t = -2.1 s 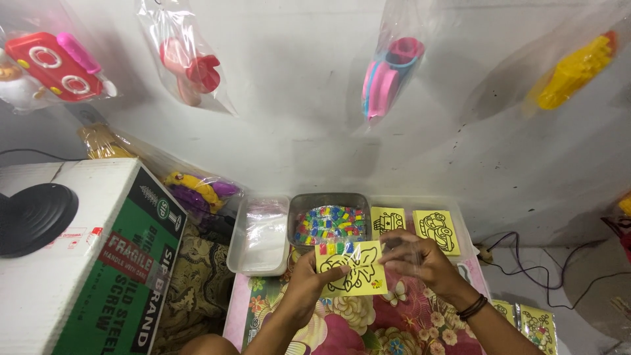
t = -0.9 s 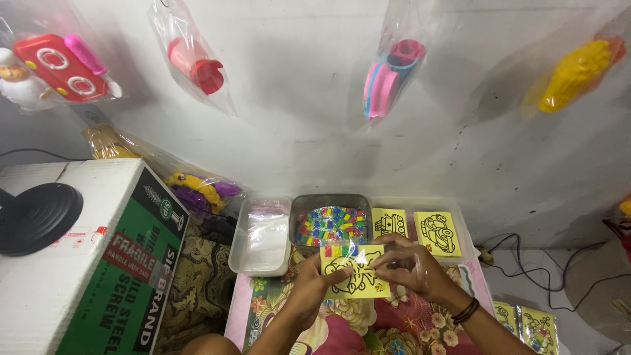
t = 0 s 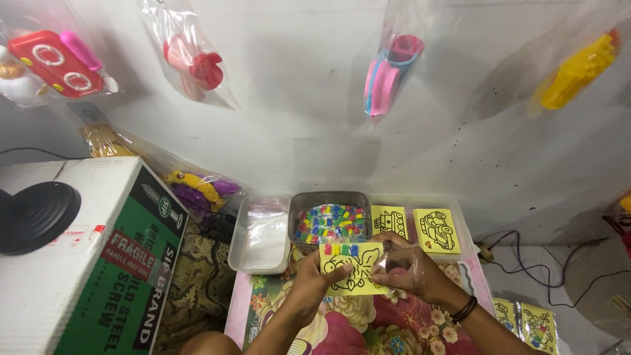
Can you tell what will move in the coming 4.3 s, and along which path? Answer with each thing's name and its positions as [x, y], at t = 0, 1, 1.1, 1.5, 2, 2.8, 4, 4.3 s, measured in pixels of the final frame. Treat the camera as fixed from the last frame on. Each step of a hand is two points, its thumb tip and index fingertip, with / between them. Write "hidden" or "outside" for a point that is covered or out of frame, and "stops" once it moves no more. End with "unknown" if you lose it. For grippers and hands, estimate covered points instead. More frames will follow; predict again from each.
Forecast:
yellow fish coloring card with color strip in clear sleeve: [353, 268] [355, 270] [355, 270] [357, 271] [359, 273] [355, 265] [361, 239] [363, 245]
left hand: [353, 266]/[350, 254] [354, 267]/[352, 253] [355, 267]/[352, 253] [356, 268]/[355, 258] [358, 269]/[355, 255] [352, 265]/[349, 256] [351, 259]/[346, 272] [353, 264]/[343, 243]
right hand: [372, 279]/[369, 275] [371, 279]/[359, 257] [371, 277]/[362, 259] [372, 278]/[363, 267] [374, 266]/[368, 256] [384, 254]/[370, 245] [388, 254]/[391, 232] [383, 257]/[390, 232]

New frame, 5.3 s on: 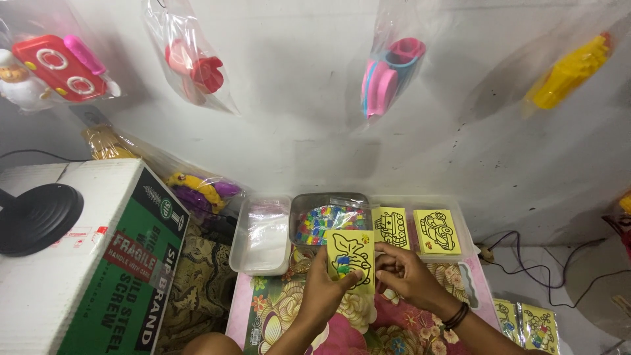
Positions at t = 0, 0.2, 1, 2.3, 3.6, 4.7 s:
left hand: [362, 270]/[349, 249] [361, 269]/[347, 248] [361, 267]/[344, 249] [361, 281]/[347, 250] [342, 256]/[338, 246] [340, 255]/[337, 245]
right hand: [377, 272]/[375, 242] [374, 271]/[375, 242] [364, 281]/[360, 252] [371, 272]/[372, 240] [376, 264]/[376, 243] [380, 262]/[377, 262]

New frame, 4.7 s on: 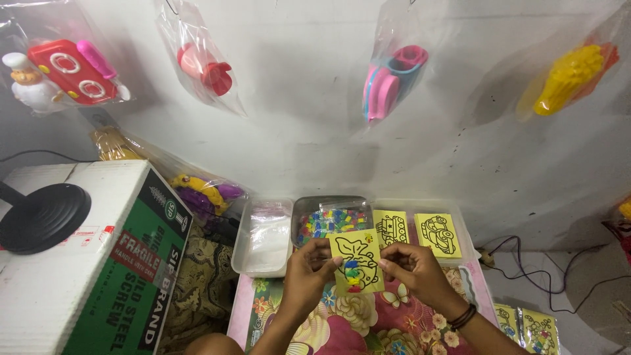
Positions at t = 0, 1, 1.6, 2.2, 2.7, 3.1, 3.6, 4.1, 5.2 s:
yellow fish coloring card with color strip in clear sleeve: [356, 261] [358, 263] [358, 263] [357, 263] [357, 264] [358, 264] [358, 266] [365, 271] [362, 289]

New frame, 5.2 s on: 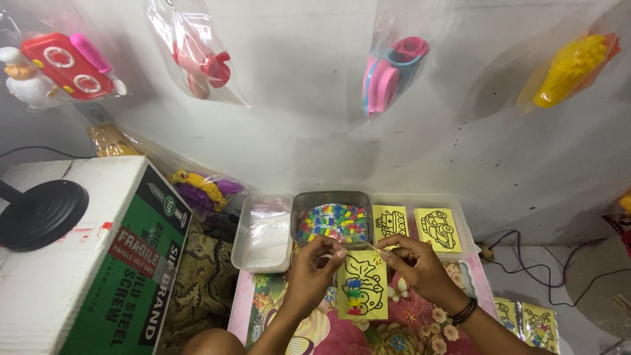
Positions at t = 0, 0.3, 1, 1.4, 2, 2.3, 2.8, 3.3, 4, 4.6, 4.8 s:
yellow fish coloring card with color strip in clear sleeve: [362, 284] [362, 283] [370, 271] [365, 277] [363, 267] [359, 259] [360, 282] [369, 267] [365, 271] [370, 276] [368, 279]
left hand: [345, 250]/[341, 253] [346, 250]/[343, 253] [356, 275]/[345, 233] [342, 253]/[342, 235] [339, 254]/[338, 247] [335, 253]/[337, 251] [333, 245]/[335, 258] [364, 268]/[372, 259] [349, 267]/[357, 251] [350, 259]/[346, 237] [350, 261]/[344, 238]
right hand: [382, 255]/[374, 252] [383, 256]/[384, 232] [393, 244]/[404, 212] [385, 254]/[382, 237] [383, 255]/[378, 240] [382, 252]/[377, 247] [380, 255]/[375, 255] [380, 257]/[377, 250] [388, 250]/[387, 229] [381, 258]/[374, 257] [379, 260]/[375, 264]

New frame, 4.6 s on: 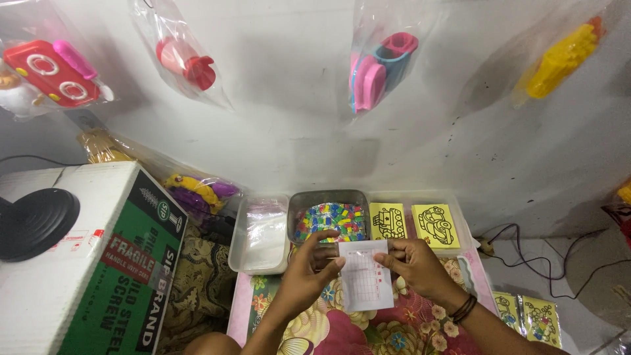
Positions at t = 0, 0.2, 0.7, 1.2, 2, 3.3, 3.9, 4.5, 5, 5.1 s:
yellow fish coloring card with color strip in clear sleeve: [366, 275] [364, 278] [362, 273] [358, 272] [365, 284] [356, 293] [352, 289] [358, 277] [365, 270] [365, 265]
left hand: [344, 259]/[340, 237] [345, 261]/[339, 238] [346, 262]/[350, 249] [341, 267]/[348, 243] [350, 277]/[358, 251] [345, 268]/[346, 269] [346, 271]/[344, 275] [343, 264]/[343, 252] [342, 273]/[337, 235] [341, 270]/[332, 233]
right hand: [376, 256]/[370, 255] [375, 259]/[371, 262] [378, 262]/[369, 251] [381, 269]/[379, 214] [383, 261]/[386, 277] [378, 268]/[370, 276] [362, 272]/[357, 269] [379, 259]/[377, 263] [390, 246]/[382, 242] [392, 244]/[383, 240]

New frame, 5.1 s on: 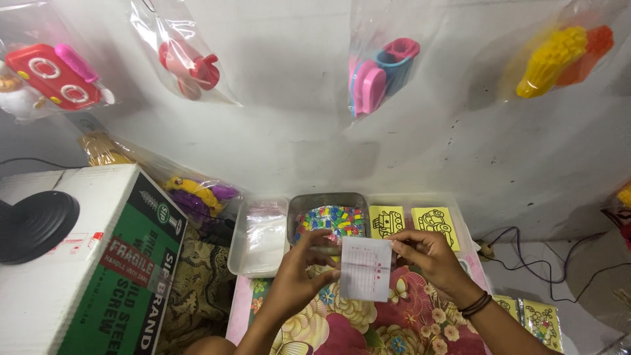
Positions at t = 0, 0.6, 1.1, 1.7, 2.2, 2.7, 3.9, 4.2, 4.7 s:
left hand: [342, 273]/[333, 235] [368, 275]/[370, 249] [335, 252]/[340, 239] [343, 256]/[345, 241] [340, 251]/[344, 263] [338, 251]/[344, 259] [337, 254]/[337, 252] [339, 253]/[339, 252] [337, 256]/[338, 257]
right hand: [393, 247]/[384, 243] [374, 271]/[361, 251] [390, 260]/[380, 250] [380, 258]/[384, 221] [379, 255]/[382, 229] [374, 260]/[388, 272] [378, 258]/[376, 259] [379, 254]/[378, 253] [381, 250]/[381, 249]

